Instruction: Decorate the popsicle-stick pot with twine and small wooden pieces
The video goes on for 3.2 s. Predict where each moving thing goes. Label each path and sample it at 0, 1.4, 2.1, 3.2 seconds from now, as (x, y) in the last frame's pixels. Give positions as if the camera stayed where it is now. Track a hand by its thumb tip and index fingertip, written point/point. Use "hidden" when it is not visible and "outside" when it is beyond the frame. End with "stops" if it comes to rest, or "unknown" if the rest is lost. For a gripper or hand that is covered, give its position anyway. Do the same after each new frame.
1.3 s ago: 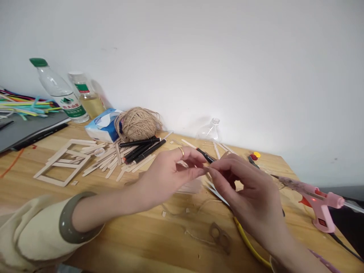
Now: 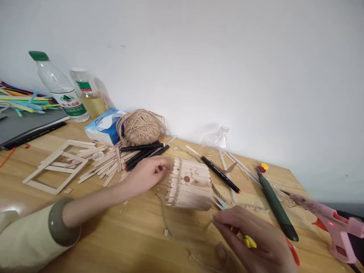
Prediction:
popsicle-stick pot: (189, 184) (193, 184) (198, 185) (196, 183)
small wooden piece: (209, 224) (199, 176) (198, 174) (199, 177)
left hand: (167, 170)/(170, 174) (177, 174)/(188, 171) (190, 176)/(198, 178) (188, 172)/(194, 171)
right hand: (215, 222)/(212, 224) (206, 181)/(201, 178) (201, 181)/(203, 184) (205, 179)/(200, 180)

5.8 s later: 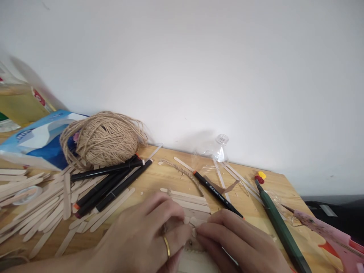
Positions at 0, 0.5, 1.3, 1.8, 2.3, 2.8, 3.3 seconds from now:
popsicle-stick pot: (189, 235) (189, 234) (186, 249) (185, 258) outside outside (184, 258)
small wooden piece: (193, 222) (194, 222) (196, 232) (202, 230) (208, 258) outside (197, 233)
left hand: (173, 230)/(187, 235) (175, 233)/(187, 237) (171, 217)/(188, 217) (173, 214)/(184, 216) (202, 259)/(200, 259) (206, 266)/outside (182, 212)/(188, 219)

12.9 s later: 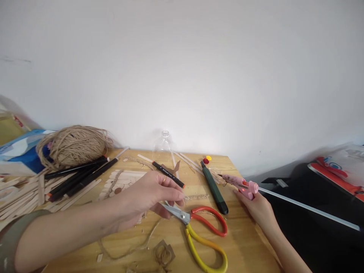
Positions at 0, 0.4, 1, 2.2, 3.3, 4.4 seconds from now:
popsicle-stick pot: (122, 191) (122, 191) (122, 191) (120, 191) (130, 189) (133, 191)
small wooden piece: (185, 199) (188, 199) (170, 201) (129, 182) (123, 175) (128, 175)
left hand: (186, 195)/(181, 196) (188, 197)/(183, 198) (171, 196)/(171, 199) (101, 151)/(106, 158) (116, 187)/(124, 188) (116, 184)/(126, 187)
right hand: (236, 189)/(239, 190) (219, 225)/(220, 210) (166, 206)/(170, 200) (132, 182)/(130, 183) (113, 178)/(129, 177) (122, 193)/(131, 175)

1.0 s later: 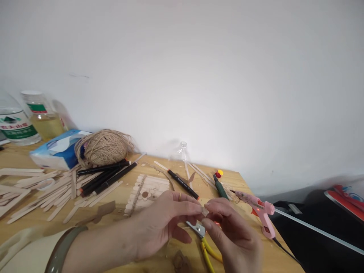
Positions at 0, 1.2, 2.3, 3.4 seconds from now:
popsicle-stick pot: (148, 196) (146, 196) (153, 195) (155, 197)
small wooden piece: (205, 212) (155, 189) (151, 181) (154, 182)
left hand: (204, 208)/(202, 210) (135, 157)/(138, 164) (145, 192)/(151, 194) (144, 189)/(151, 193)
right hand: (202, 216)/(205, 211) (159, 189)/(156, 189) (149, 184)/(155, 184) (153, 199)/(156, 182)

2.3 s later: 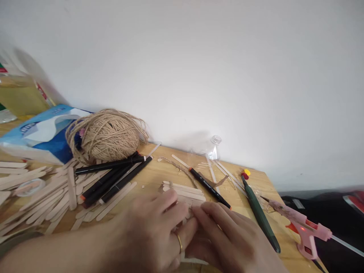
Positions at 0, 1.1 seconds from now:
left hand: (184, 232)/(189, 229) (181, 224)/(187, 223)
right hand: (205, 243)/(195, 213) (203, 253)/(195, 208)

